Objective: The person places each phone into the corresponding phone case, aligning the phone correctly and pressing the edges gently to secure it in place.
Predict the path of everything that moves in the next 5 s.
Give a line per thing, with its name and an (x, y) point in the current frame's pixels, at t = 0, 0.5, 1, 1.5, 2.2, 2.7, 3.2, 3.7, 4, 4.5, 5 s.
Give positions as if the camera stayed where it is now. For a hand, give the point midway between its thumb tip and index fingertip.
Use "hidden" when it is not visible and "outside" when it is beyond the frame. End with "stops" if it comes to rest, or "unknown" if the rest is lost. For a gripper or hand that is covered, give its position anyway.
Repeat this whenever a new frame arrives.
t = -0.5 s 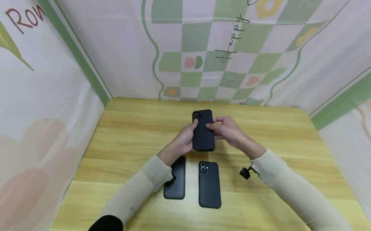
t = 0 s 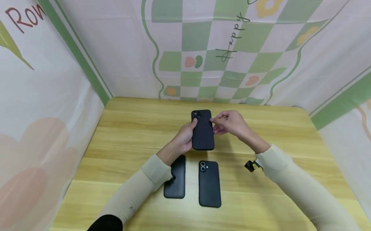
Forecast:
black phone case: (203, 130) (203, 132) (205, 133) stops
left hand: (207, 119) (209, 120) (211, 121) (212, 122) (212, 122) (214, 125) (215, 126) (213, 125) stops
right hand: (219, 121) (215, 113) (212, 116) (212, 116) (212, 115) (208, 117) (208, 117) (212, 115) (215, 116) (217, 119) (218, 119)

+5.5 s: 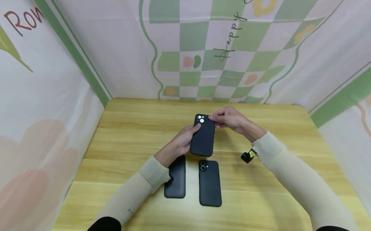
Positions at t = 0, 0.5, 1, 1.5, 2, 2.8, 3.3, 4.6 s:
black phone case: (203, 135) (203, 136) (203, 139) (200, 136) (196, 131) (196, 129) (199, 133) (200, 130)
left hand: (211, 124) (211, 126) (208, 124) (204, 120) (196, 116) (195, 114) (197, 118) (195, 118)
right hand: (217, 119) (217, 119) (216, 122) (214, 122) (212, 129) (211, 135) (215, 138) (221, 131)

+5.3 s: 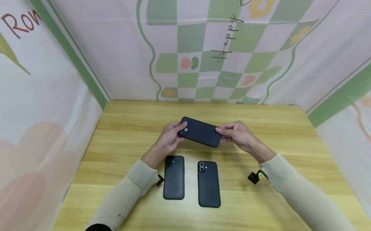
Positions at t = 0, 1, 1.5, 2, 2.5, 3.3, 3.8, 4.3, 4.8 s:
black phone case: (200, 132) (201, 132) (203, 135) (201, 128) (201, 128) (200, 127) (202, 127) (203, 124) (202, 122)
left hand: (194, 122) (196, 122) (199, 127) (196, 122) (195, 121) (195, 121) (195, 120) (197, 118) (203, 122)

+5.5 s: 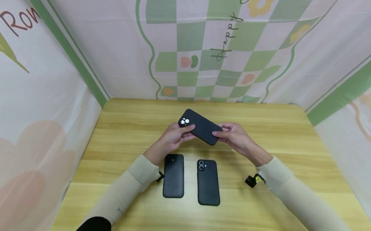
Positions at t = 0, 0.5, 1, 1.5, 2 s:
black phone case: (201, 127) (203, 139) (202, 131) (200, 137) (199, 139)
left hand: (201, 125) (205, 134) (203, 128) (203, 134) (202, 135)
right hand: (220, 132) (215, 134) (215, 131) (213, 138) (212, 140)

